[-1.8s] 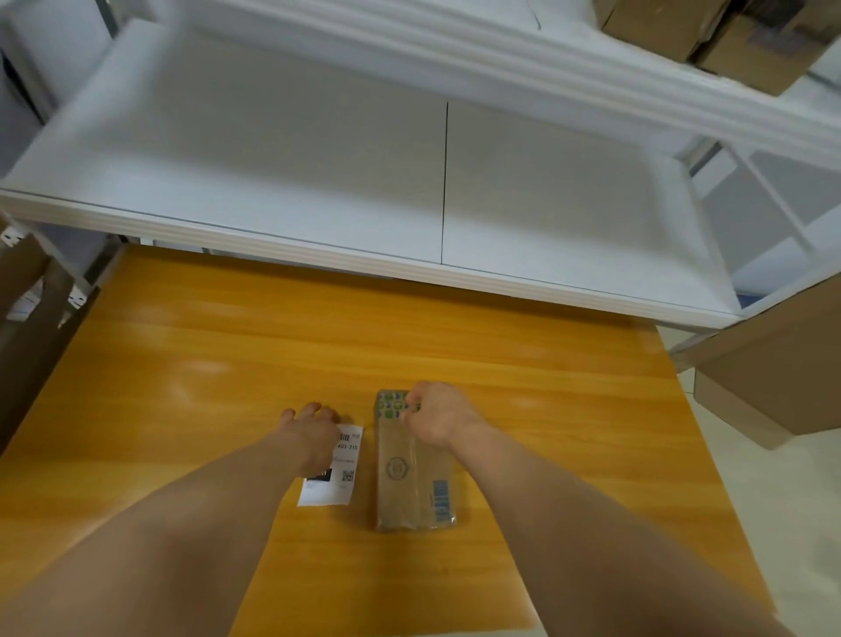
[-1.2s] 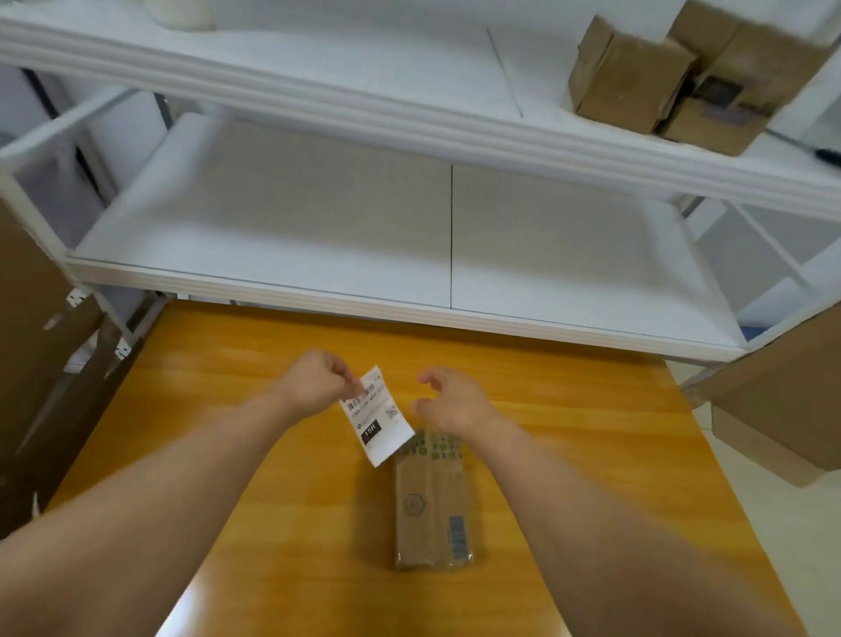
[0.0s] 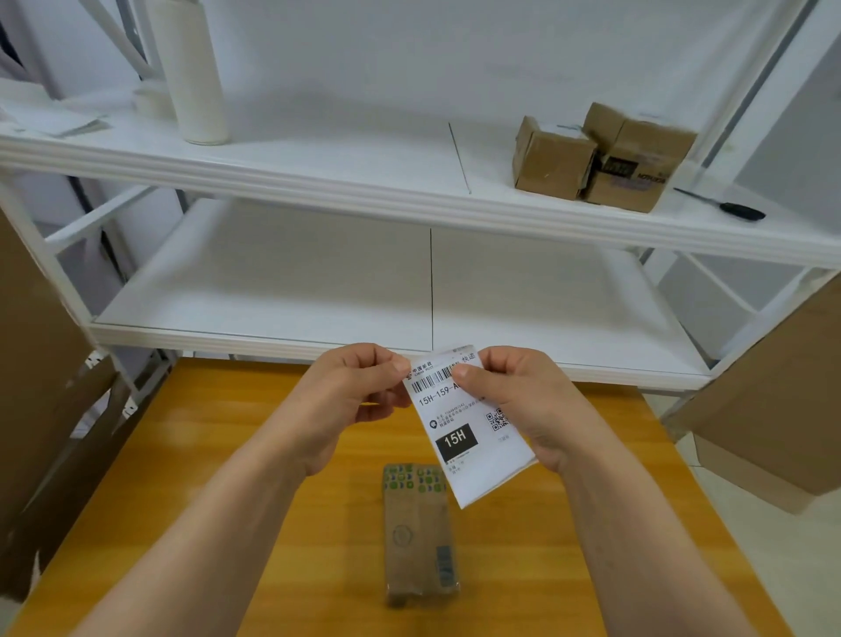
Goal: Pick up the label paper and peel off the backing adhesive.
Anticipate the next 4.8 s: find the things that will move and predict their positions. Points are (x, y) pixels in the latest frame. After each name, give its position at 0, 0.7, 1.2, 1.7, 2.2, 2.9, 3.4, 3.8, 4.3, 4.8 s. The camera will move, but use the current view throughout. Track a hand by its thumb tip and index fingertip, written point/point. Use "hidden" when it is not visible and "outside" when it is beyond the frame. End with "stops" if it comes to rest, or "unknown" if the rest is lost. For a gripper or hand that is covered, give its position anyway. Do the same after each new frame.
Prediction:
white printed shipping label: (467, 426) (428, 382) (425, 352) (417, 350) (419, 351) (425, 357) (428, 348) (426, 347) (416, 348) (418, 334)
left hand: (406, 364)/(408, 382) (390, 344)/(401, 357) (400, 341)/(409, 345) (397, 350)/(407, 348) (404, 342)/(404, 354) (402, 347)/(405, 362) (394, 336)/(395, 341) (393, 352)/(382, 342) (404, 346)/(398, 320) (395, 335)/(404, 333)
right hand: (454, 372)/(452, 380) (417, 357)/(425, 361) (413, 334)/(411, 352) (415, 344)/(408, 355) (417, 342)/(411, 354) (429, 349)/(419, 357) (424, 352)/(418, 361) (427, 365)/(422, 348) (419, 351)/(413, 349) (417, 349)/(416, 347)

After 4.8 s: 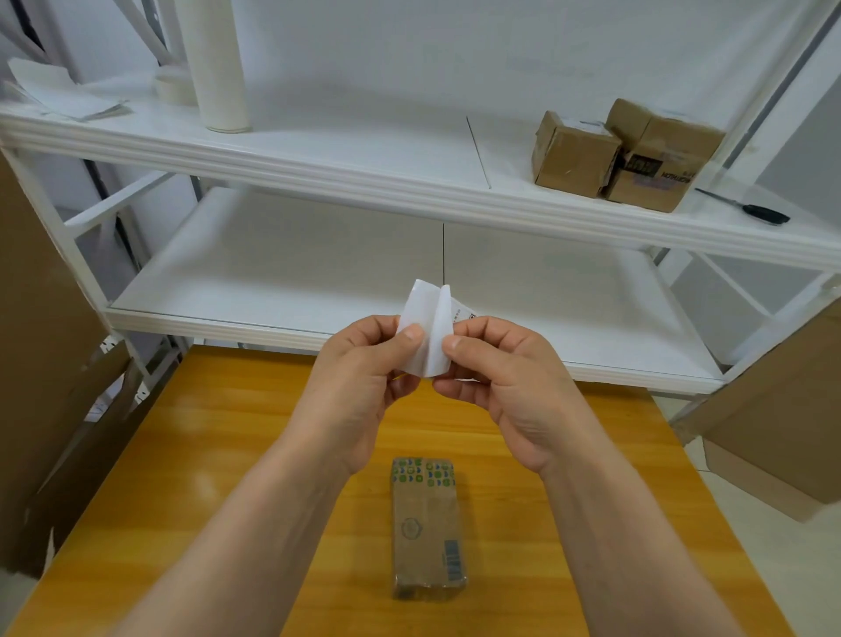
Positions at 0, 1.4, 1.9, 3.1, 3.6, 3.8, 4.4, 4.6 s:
white printed shipping label: (443, 330) (456, 334) (456, 332) (461, 334) (453, 332) (458, 331) stops
blank label backing paper: (417, 322) (406, 326) (405, 326) (397, 331) (394, 330) (386, 331) (402, 335) (401, 337)
left hand: (419, 329)/(427, 328) (434, 330)/(427, 317) (438, 339)/(413, 305) (417, 342)/(412, 310) (428, 333)/(418, 305) (416, 331)/(399, 298) (431, 336)/(399, 312) (412, 324)/(398, 322)
right hand: (441, 344)/(441, 343) (448, 348)/(443, 336) (454, 344)/(442, 327) (465, 339)/(457, 332) (449, 335)/(443, 337) (465, 332)/(470, 338) (469, 328)/(464, 326) (471, 328)/(467, 326)

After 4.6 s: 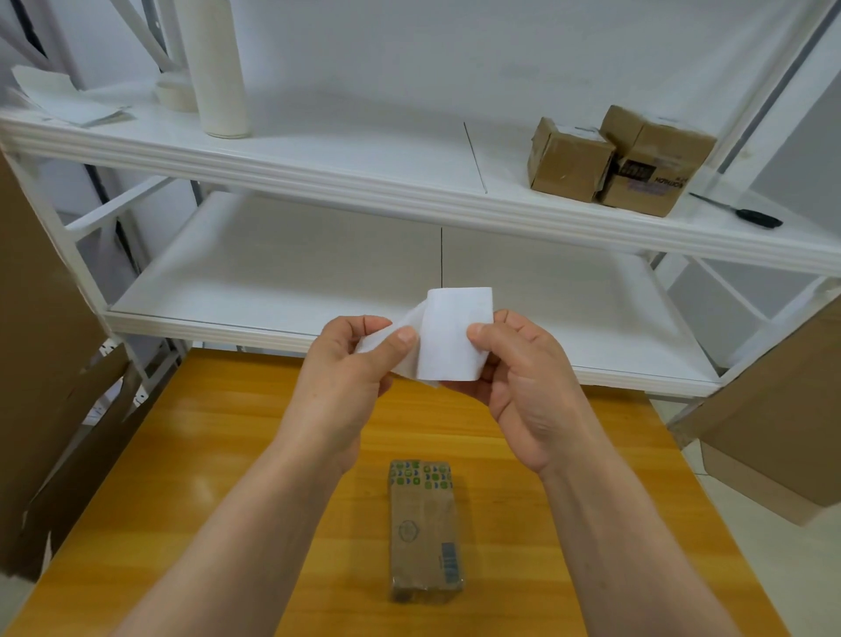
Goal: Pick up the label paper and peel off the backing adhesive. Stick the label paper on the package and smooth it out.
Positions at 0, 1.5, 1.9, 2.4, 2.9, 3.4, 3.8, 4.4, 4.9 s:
white printed shipping label: (455, 334) (452, 334) (452, 330) (446, 320) (452, 321) (455, 326) (462, 327) (489, 336) (465, 372)
blank label backing paper: (397, 339) (399, 341) (394, 324) (386, 298) (391, 305) (402, 301) (408, 306) (388, 318) (349, 443)
left hand: (407, 326)/(394, 325) (377, 348)/(396, 320) (401, 341)/(397, 309) (386, 314)/(399, 309) (393, 314)/(393, 295) (390, 320)/(405, 310) (401, 329)/(399, 307) (369, 332)/(380, 324) (342, 445)/(351, 440)
right hand: (466, 330)/(462, 328) (472, 328)/(473, 326) (472, 326)/(471, 324) (472, 318)/(467, 315) (479, 319)/(476, 316) (481, 326)/(481, 327) (488, 326)/(488, 329) (496, 336)/(495, 334) (473, 368)/(471, 367)

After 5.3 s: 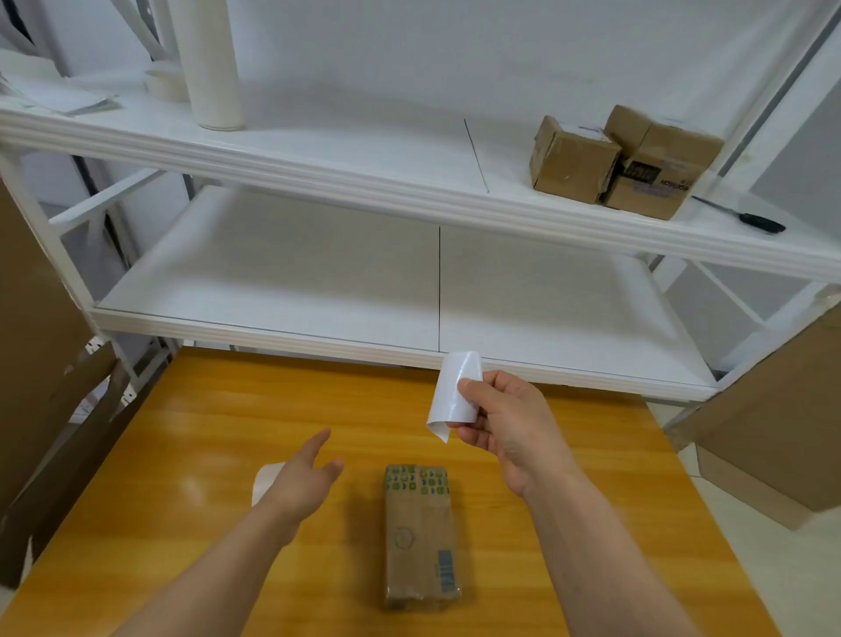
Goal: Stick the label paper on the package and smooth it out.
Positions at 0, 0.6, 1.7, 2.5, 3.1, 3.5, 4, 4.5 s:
white printed shipping label: (455, 390) (459, 370) (437, 357) (406, 367) (428, 365) (437, 367) (448, 378) (454, 422)
left hand: (342, 454)/(327, 423) (429, 411)/(434, 376) (405, 350)/(407, 350) (368, 312)/(376, 341) (412, 380)/(395, 337) (434, 394)/(425, 328) (451, 418)/(437, 331) (438, 436)/(439, 388)
right hand: (460, 384)/(459, 385) (460, 369)/(455, 375) (475, 363)/(458, 348) (437, 386)/(427, 362) (451, 390)/(451, 314) (462, 393)/(461, 319) (463, 404)/(468, 338) (467, 447)/(468, 397)

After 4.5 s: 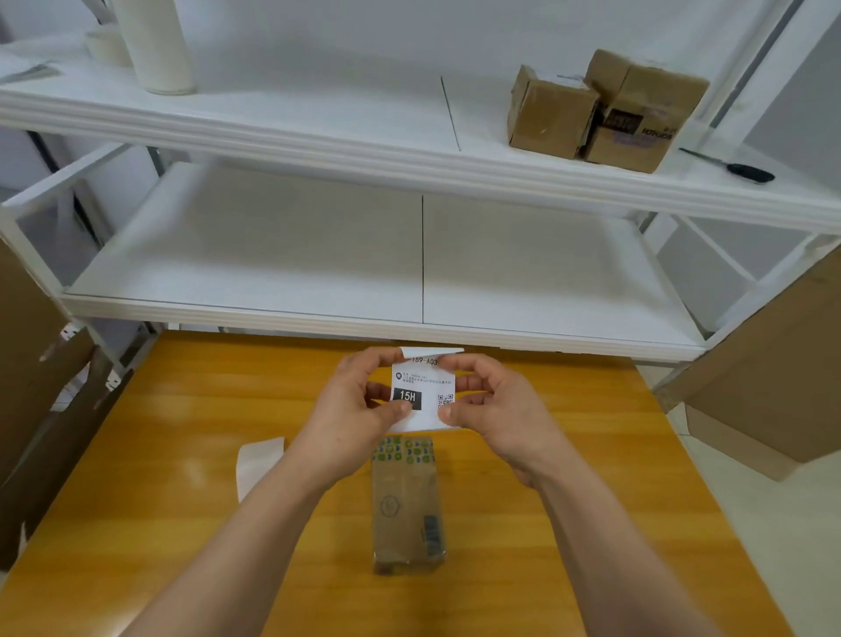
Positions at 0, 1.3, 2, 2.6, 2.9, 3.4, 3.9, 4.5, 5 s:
white printed shipping label: (424, 390) (410, 508) (411, 497) (409, 496) (408, 497) (407, 500) stops
left hand: (408, 404)/(408, 356) (379, 499)/(386, 495) (379, 488)/(388, 471) (377, 487)/(385, 470) (377, 488)/(384, 470) (374, 491)/(383, 472) (372, 494)/(382, 476) (375, 504)/(392, 485) (390, 524)/(394, 481)
right hand: (439, 414)/(439, 364) (430, 517)/(422, 490) (427, 508)/(423, 476) (426, 510)/(419, 474) (426, 511)/(420, 475) (421, 516)/(414, 478) (419, 517)/(413, 479) (423, 515)/(413, 477) (416, 524)/(404, 491)

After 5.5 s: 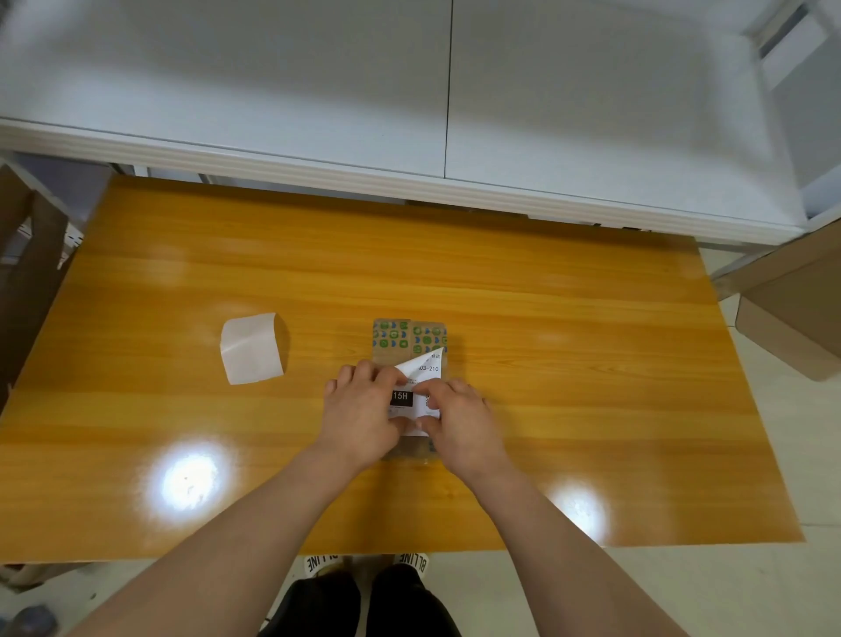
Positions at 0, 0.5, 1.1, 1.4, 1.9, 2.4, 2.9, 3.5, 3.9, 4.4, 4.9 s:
left hand: (414, 416)/(403, 373) (403, 422)/(402, 375) (382, 412)/(405, 356) (382, 412)/(404, 355) (388, 407)/(406, 357) (437, 426)/(441, 369) (423, 421)/(433, 374) (398, 401)/(404, 349) (388, 390)/(376, 335) (400, 394)/(381, 313) (402, 386)/(384, 316)
right hand: (419, 419)/(415, 388) (427, 429)/(421, 401) (425, 387)/(413, 349) (429, 382)/(416, 343) (441, 382)/(441, 338) (430, 427)/(443, 349) (434, 416)/(441, 349) (425, 392)/(439, 340) (414, 382)/(421, 351) (405, 389)/(414, 324) (402, 380)/(416, 323)

